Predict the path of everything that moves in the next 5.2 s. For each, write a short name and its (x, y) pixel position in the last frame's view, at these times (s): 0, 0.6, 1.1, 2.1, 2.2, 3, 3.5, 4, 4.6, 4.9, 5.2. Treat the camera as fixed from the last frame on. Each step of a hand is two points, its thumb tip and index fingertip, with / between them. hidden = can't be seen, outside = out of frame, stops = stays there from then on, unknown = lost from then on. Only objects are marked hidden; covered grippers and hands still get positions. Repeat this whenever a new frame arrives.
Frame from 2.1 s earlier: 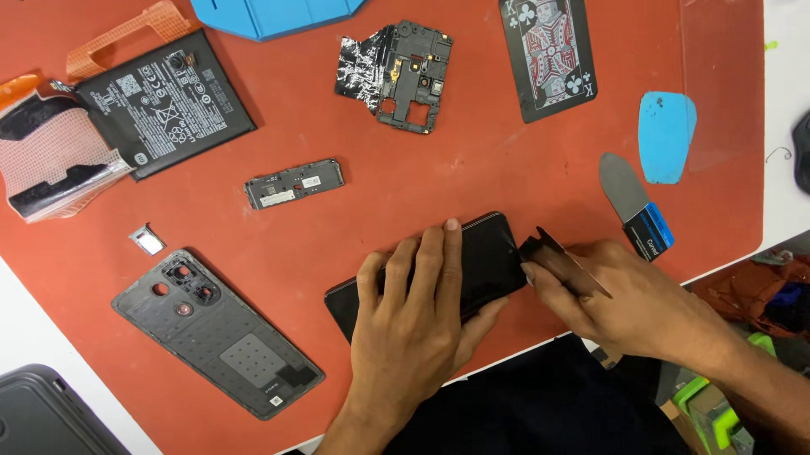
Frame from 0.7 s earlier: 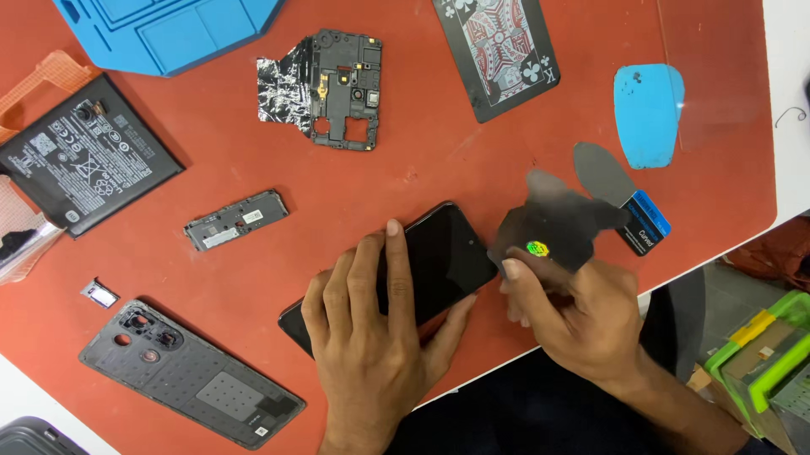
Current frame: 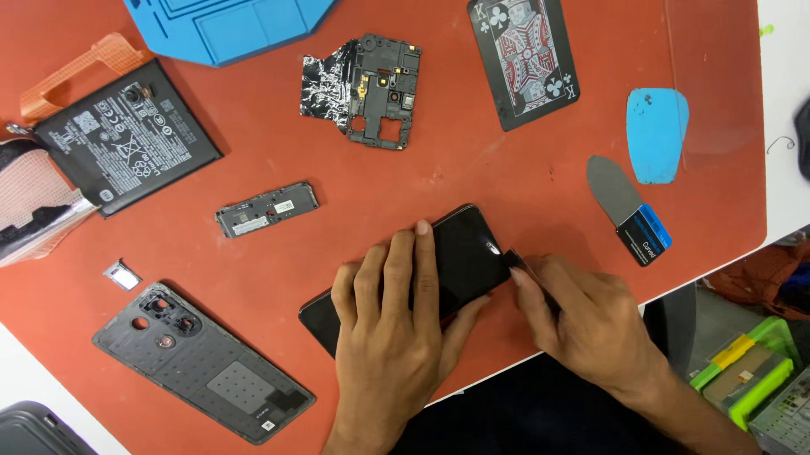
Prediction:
thin bear-shaped metal pry sheet: (532, 281) (525, 263) (516, 269) (521, 251) (519, 250) (546, 229) (548, 253) (545, 247) (527, 265) (571, 252) (583, 258)
right hand: (518, 277)/(527, 279) (516, 256)/(521, 257) (524, 266)/(520, 271) (520, 271)/(526, 286) (518, 267)/(524, 283) (528, 268)/(572, 293) (527, 263)/(527, 259) (514, 260)/(527, 249) (517, 268)/(540, 291) (553, 290)/(515, 263) (530, 281)/(544, 291)

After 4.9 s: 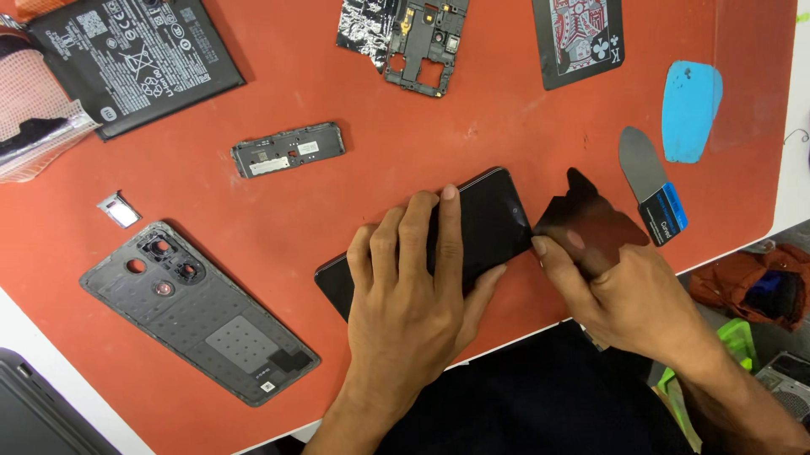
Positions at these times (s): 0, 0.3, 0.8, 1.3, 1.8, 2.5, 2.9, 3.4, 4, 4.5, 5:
black smartphone: (424, 248) (428, 244) (442, 264) (462, 268) (448, 266) (452, 274) (447, 274) (442, 273) (440, 273) (437, 274) (434, 276)
thin bear-shaped metal pry sheet: (590, 227) (608, 231) (676, 264) (604, 124) (520, 101) (490, 120) (505, 155) (493, 138) (515, 129) (512, 137) (526, 154)
left hand: (506, 258)/(447, 192) (506, 257)/(448, 189) (493, 266)/(447, 169) (465, 218)/(435, 232) (454, 222)/(383, 272) (452, 222)/(420, 249) (444, 222)/(408, 263) (441, 223)/(405, 258) (437, 224)/(403, 260) (430, 225)/(402, 255) (426, 224)/(401, 259)
right hand: (567, 266)/(532, 236) (551, 252)/(562, 264) (630, 231)/(585, 232) (566, 163)/(556, 239) (489, 146)/(521, 209) (478, 152)/(532, 188) (482, 186)/(499, 211) (472, 170)/(479, 175) (473, 184)/(518, 209) (473, 191)/(522, 231) (472, 200)/(527, 249)

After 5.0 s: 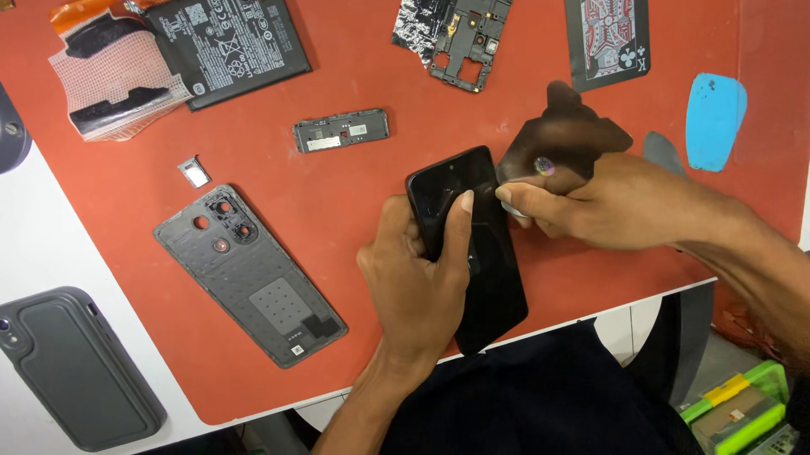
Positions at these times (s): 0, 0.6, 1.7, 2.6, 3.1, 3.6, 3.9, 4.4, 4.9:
black smartphone: (468, 248) (469, 253) (468, 213) (457, 220) (457, 225) (455, 222) (459, 220) (461, 215) (454, 207)
thin bear-shaped metal pry sheet: (559, 147) (569, 160) (580, 108) (574, 184) (566, 258) (563, 272) (584, 280) (754, 134) (601, 16)
left hand: (465, 200)/(439, 232) (457, 201)/(439, 236) (470, 137)/(463, 156) (459, 153)/(441, 198) (455, 159)/(439, 203) (457, 161)/(443, 202) (457, 165)/(441, 203) (457, 158)/(440, 201) (448, 149)/(438, 185)
right hand: (507, 188)/(556, 237) (507, 200)/(529, 213) (518, 141)/(529, 163) (522, 230)/(546, 264) (561, 276)/(508, 273) (522, 300)/(575, 324) (596, 299)/(521, 302) (619, 131)/(565, 79) (511, 104)/(507, 102)

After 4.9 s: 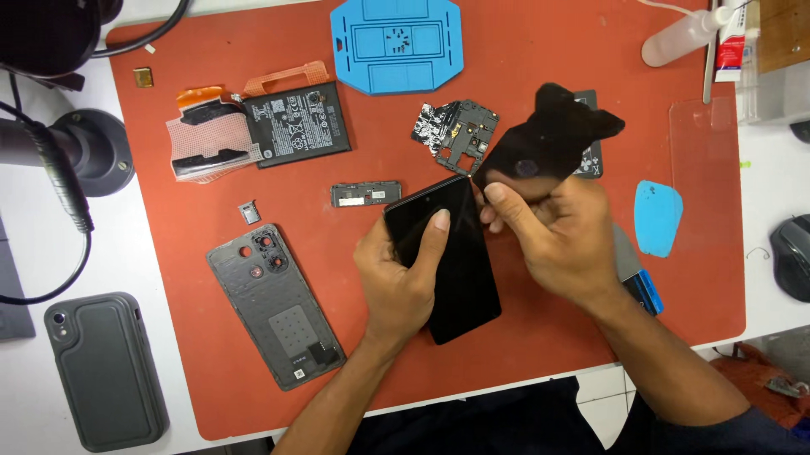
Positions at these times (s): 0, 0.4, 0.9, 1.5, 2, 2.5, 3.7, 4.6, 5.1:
black smartphone: (444, 258) (444, 258) (443, 258) (440, 260) (440, 269) (436, 273) (437, 267) (448, 257) (448, 259)
thin bear-shaped metal pry sheet: (547, 144) (537, 145) (532, 151) (512, 170) (538, 210) (548, 284) (607, 331) (535, 134) (531, 129)
left hand: (443, 217)/(434, 241) (442, 216)/(442, 225) (443, 216)/(443, 225) (442, 213)/(440, 235) (441, 214)/(438, 249) (440, 222)/(434, 258) (427, 216)/(409, 258) (442, 192)/(438, 212) (444, 195)/(437, 216)
right hand: (488, 191)/(486, 189) (489, 183)/(488, 202) (493, 186)/(497, 196) (474, 187)/(485, 205) (478, 229)/(487, 237) (500, 312)/(513, 325) (551, 301)/(572, 327) (497, 171)/(488, 176) (489, 166)/(493, 194)

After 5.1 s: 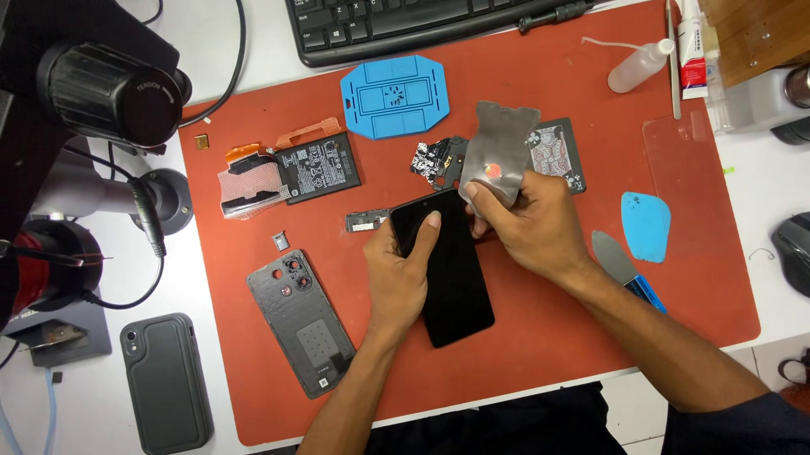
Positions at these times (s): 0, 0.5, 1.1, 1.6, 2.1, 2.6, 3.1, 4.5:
black smartphone: (443, 268) (443, 268) (439, 271) (438, 272) (435, 276) (435, 276) (437, 276) (449, 295)
thin bear-shaped metal pry sheet: (499, 153) (492, 156) (475, 176) (482, 219) (502, 275) (515, 311) (515, 312) (529, 268)
left hand: (434, 213)/(431, 232) (434, 214)/(431, 231) (428, 220)/(426, 245) (430, 222)/(428, 254) (428, 224)/(426, 258) (428, 230)/(426, 258) (425, 232)/(425, 258) (432, 253)/(428, 259)
right hand: (468, 186)/(474, 209) (467, 188)/(485, 217) (462, 197)/(494, 230) (465, 235)/(505, 266) (479, 275)/(511, 307) (504, 340)/(525, 353) (499, 343)/(550, 381) (519, 287)/(510, 298)

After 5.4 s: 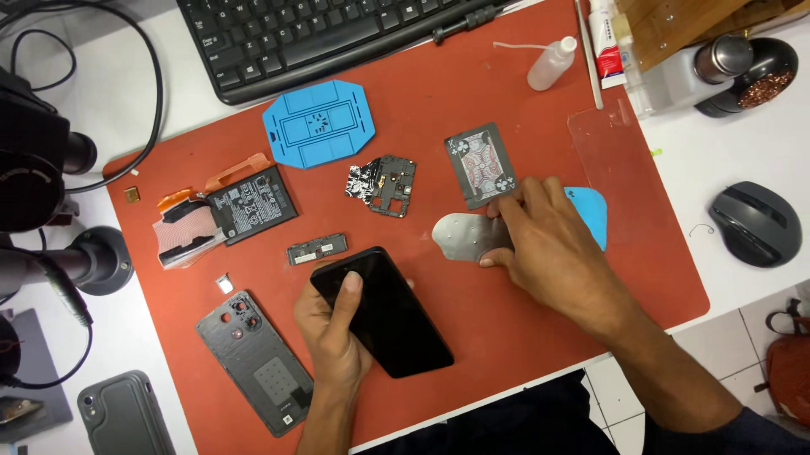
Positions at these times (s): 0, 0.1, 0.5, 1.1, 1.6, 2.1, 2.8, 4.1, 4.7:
black smartphone: (382, 312) (385, 313) (378, 306) (384, 287) (362, 294) (362, 294) (327, 282) (342, 270) (340, 272)
thin bear-shaped metal pry sheet: (481, 236) (481, 238) (469, 256) (474, 262) (504, 234) (485, 240) (480, 282) (443, 440) (448, 445)
left hand: (356, 276)/(358, 289) (360, 277)/(361, 287) (352, 269)/(355, 278) (370, 238)/(369, 246) (362, 263)/(348, 255) (359, 261)/(347, 253) (270, 245)/(257, 207) (253, 264)/(341, 173) (255, 262)/(340, 174)
right hand: (484, 261)/(496, 214) (483, 261)/(498, 212) (488, 254)/(498, 258) (466, 308)/(474, 273) (478, 250)/(481, 242) (462, 254)/(457, 250) (431, 297)/(426, 292) (446, 415)/(425, 394) (430, 419)/(416, 400)

